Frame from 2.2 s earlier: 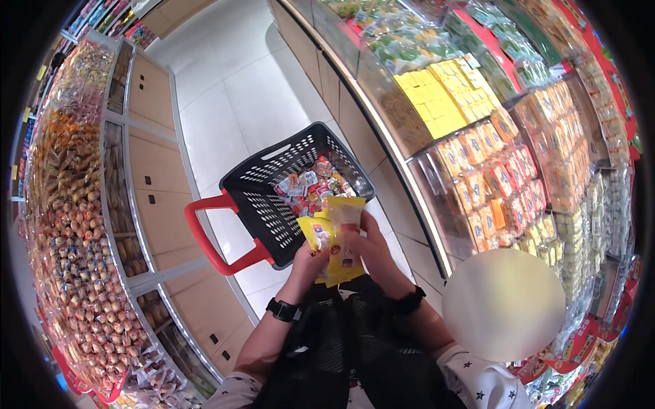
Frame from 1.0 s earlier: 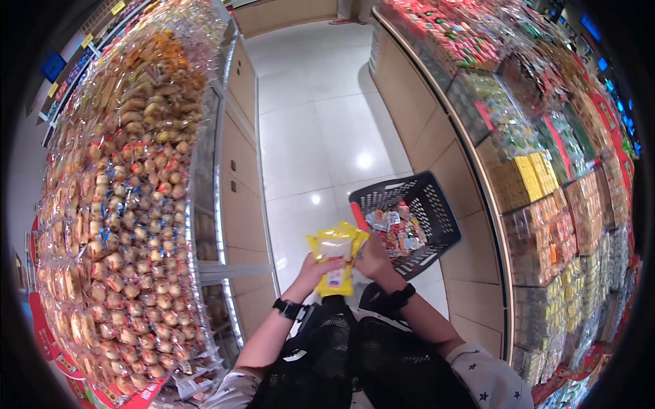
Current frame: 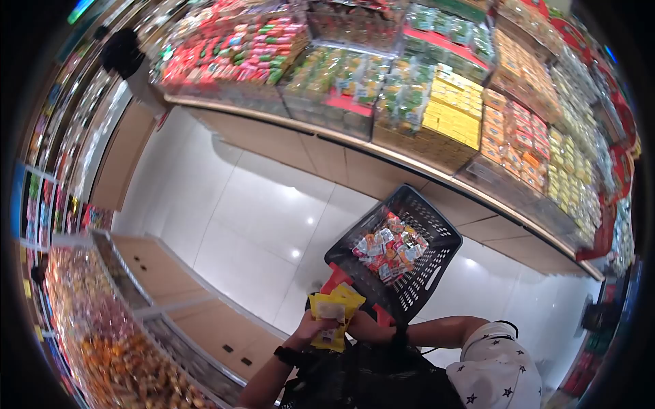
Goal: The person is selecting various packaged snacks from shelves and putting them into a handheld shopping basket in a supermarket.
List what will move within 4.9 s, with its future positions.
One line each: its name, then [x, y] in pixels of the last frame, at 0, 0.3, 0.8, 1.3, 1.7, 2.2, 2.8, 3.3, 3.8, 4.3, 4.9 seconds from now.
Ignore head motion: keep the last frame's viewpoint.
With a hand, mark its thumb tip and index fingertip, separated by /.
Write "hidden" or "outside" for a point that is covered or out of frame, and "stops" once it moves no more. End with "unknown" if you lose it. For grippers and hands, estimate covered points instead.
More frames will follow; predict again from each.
black shopping basket with red handle: [394, 254] [396, 251] [418, 273] [452, 298] [485, 310] [526, 314] [554, 324] [570, 324] [583, 315] [598, 306] [612, 288]
bunch of yellow snack packets: [334, 315] [326, 289] [368, 248] [452, 247] [499, 274] [533, 307] [558, 320] [571, 323] [584, 324] [599, 311] [612, 294]
left hand: [334, 323]/[337, 314] [328, 296]/[334, 290] [371, 255]/[373, 253] [454, 253]/[454, 251] [498, 283]/[501, 277] [531, 315]/[531, 300] [556, 329]/[555, 313] [569, 331]/[568, 318] [583, 330]/[583, 317] [598, 317]/[597, 306] [612, 299]/[610, 291]
right hand: [337, 326]/[334, 317] [328, 304]/[328, 297] [348, 257]/[354, 250] [407, 262]/[409, 257] [456, 283]/[459, 277] [500, 316]/[498, 317] [535, 331]/[534, 334] [554, 333]/[553, 336] [571, 332]/[570, 335] [588, 323]/[587, 325] [603, 305]/[602, 307]

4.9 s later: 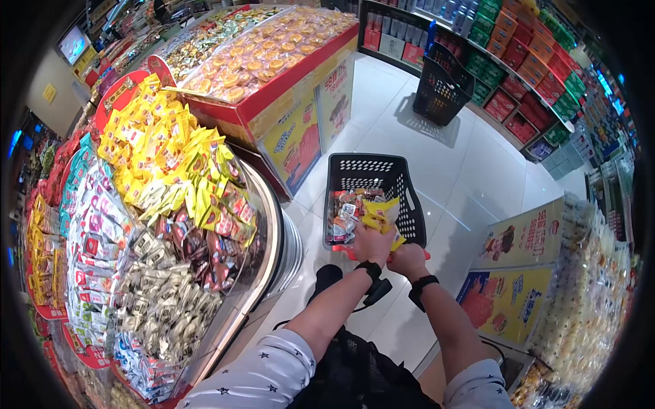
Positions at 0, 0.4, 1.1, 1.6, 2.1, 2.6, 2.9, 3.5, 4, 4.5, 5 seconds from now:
black shopping basket with red handle: [372, 200] [360, 166] [357, 136] [347, 138] stops
bunch of yellow snack packets: [382, 218] [377, 172] [261, 115] [243, 190] [218, 258] [216, 254] [217, 241] [217, 239] [219, 254] [215, 246] [212, 239]
yellow snack packet: hidden hidden hidden [237, 149] [201, 141] [209, 158] [209, 147] [198, 150] [198, 150] hidden hidden
yellow snack packet: hidden hidden hidden [231, 186] [216, 264] [215, 258] [216, 244] [215, 223] [186, 135] [195, 159] hidden
yellow snack packet: hidden hidden hidden hidden hidden hidden hidden hidden [176, 237] [170, 228] [166, 219]
yellow snack packet: hidden hidden hidden hidden hidden hidden hidden hidden [238, 253] [233, 247] [229, 241]
left hand: [394, 228]/[371, 226] [387, 177]/[374, 179] [269, 110]/[271, 108] [233, 182]/[235, 176] [220, 254]/[210, 246] [213, 249]/[209, 241] [215, 237]/[211, 229] [211, 233]/[210, 227] [212, 253]/[209, 249] unknown
right hand: [391, 261]/[396, 261] [394, 219]/[397, 214] [390, 175]/[382, 182] [253, 171]/[245, 183] [213, 128]/[206, 131] [207, 153]/[207, 156] [203, 133]/[202, 139] [237, 228]/[211, 210] [196, 125]/[187, 123] [193, 153]/[188, 154] [184, 190]/[178, 185]

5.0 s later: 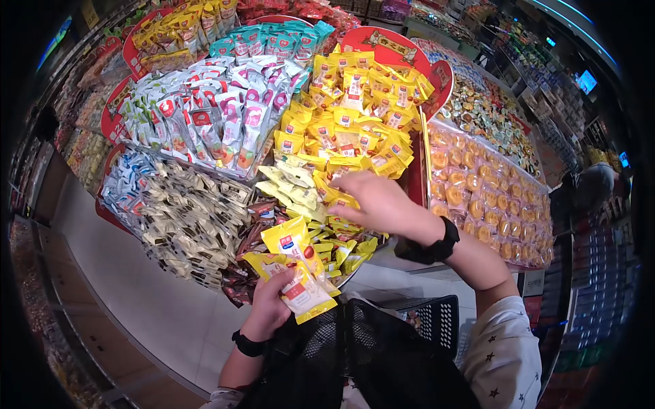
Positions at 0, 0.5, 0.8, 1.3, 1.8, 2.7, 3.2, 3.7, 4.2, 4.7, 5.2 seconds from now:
bunch of yellow snack packets: [294, 270] [277, 274] [262, 282] [256, 281] [266, 275] hidden hidden hidden hidden hidden hidden
yellow snack packet: [293, 245] [301, 178] [351, 96] [335, 111] [337, 100] [333, 112] [333, 112] hidden hidden hidden hidden
yellow snack packet: [299, 290] [280, 276] [264, 284] [258, 283] [267, 276] [271, 236] [275, 256] [335, 91] [346, 90] [327, 92] [327, 92]
yellow snack packet: hidden hidden hidden hidden hidden hidden hidden hidden hidden [264, 227] [293, 267]
left hand: [291, 272]/[297, 253] [271, 263]/[271, 234] [260, 273]/[261, 247] [244, 264]/[257, 255] [251, 255]/[270, 249] [247, 260]/[254, 241] [257, 262]/[256, 244] [242, 276]/[242, 262] [252, 269]/[254, 258] [284, 273]/[278, 239] [306, 287]/[304, 272]
right hand: [332, 225]/[334, 206] [337, 176]/[344, 157] [361, 102]/[356, 88] [345, 114]/[344, 101] [341, 108]/[339, 84] [292, 224]/[284, 213] [298, 255]/[282, 237] [331, 112]/[333, 97] [350, 104]/[357, 90] [298, 260]/[309, 253] [296, 244]/[301, 242]

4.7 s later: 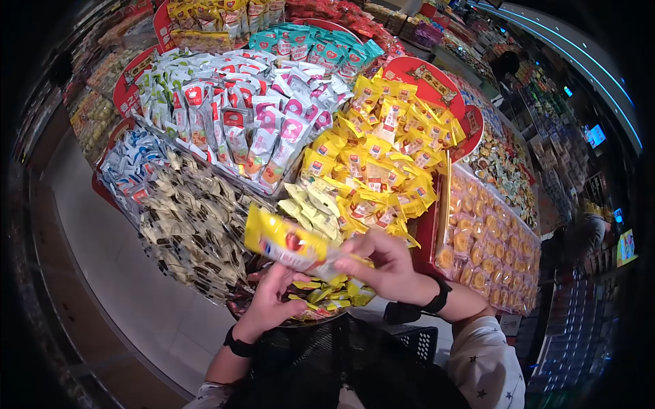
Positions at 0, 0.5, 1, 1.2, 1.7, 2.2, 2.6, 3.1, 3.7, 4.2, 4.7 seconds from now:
yellow snack packet: [297, 248] [317, 291] [403, 111] [392, 122] [393, 121] [323, 242] [413, 169] [376, 159] stops
left hand: [309, 297]/[306, 260] [325, 311]/[323, 295] [296, 301]/[299, 293] [297, 298]/[300, 288] [309, 287]/[310, 269] [307, 256]/[306, 228] [413, 169]/[408, 153] [365, 162]/[363, 147] [390, 201]/[389, 194] [378, 196]/[371, 188] [360, 192]/[363, 187]
right hand: [331, 289]/[342, 283] [332, 273]/[333, 270] [395, 121]/[401, 120] [383, 125]/[394, 123] [394, 135]/[402, 135] [359, 264]/[354, 252] [421, 176]/[438, 151] [388, 158]/[390, 155] [408, 233]/[408, 227] [403, 218]/[408, 212] [432, 181]/[428, 177]

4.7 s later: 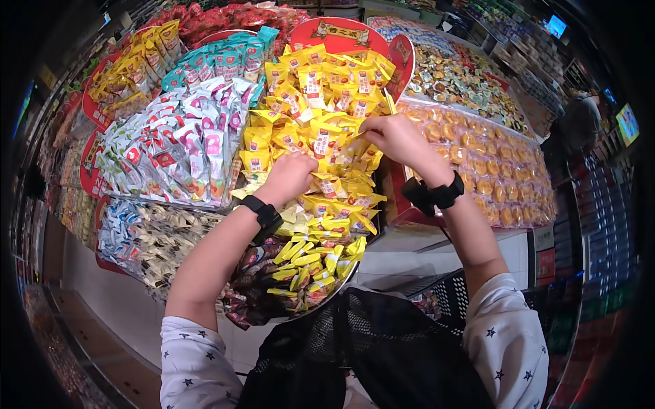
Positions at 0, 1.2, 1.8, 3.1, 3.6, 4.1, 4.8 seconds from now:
yellow cardboard price sign: [392, 110] [392, 110] [392, 110] [392, 110] [392, 110] [410, 140] [407, 136]
left hand: [309, 176]/[311, 170] [349, 175]/[351, 165] [338, 183]/[352, 151] [311, 125]/[309, 99] [311, 131]/[306, 103] [310, 137]/[309, 114] [299, 148]/[301, 119]
right hand: [367, 136]/[363, 133] [377, 191]/[377, 192] [347, 169]/[381, 132] [318, 151]/[324, 121] [340, 152]/[346, 121] [420, 165]/[424, 143] [402, 157]/[423, 125]

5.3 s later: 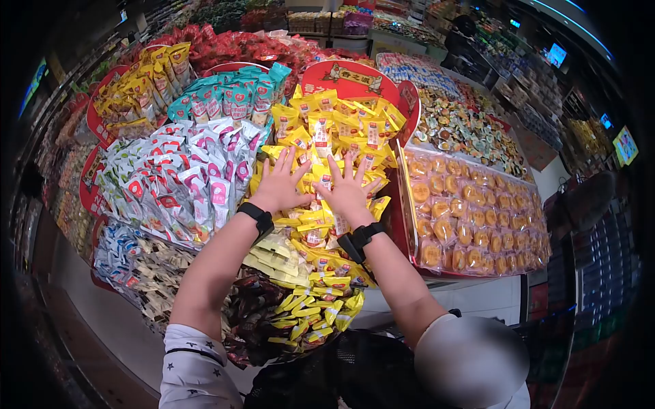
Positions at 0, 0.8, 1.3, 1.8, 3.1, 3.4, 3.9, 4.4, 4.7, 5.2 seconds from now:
black shopping basket with red handle: [420, 349] [420, 349] [421, 359] [419, 377] outside outside outside outside outside outside
left hand: [312, 199]/[308, 162] [298, 211]/[299, 209] [302, 221]/[301, 204] outside outside outside outside outside outside outside
right hand: [317, 186]/[332, 158] [389, 307]/[393, 287] [401, 397]/[406, 395] [405, 395]/[406, 396] outside outside outside outside outside outside

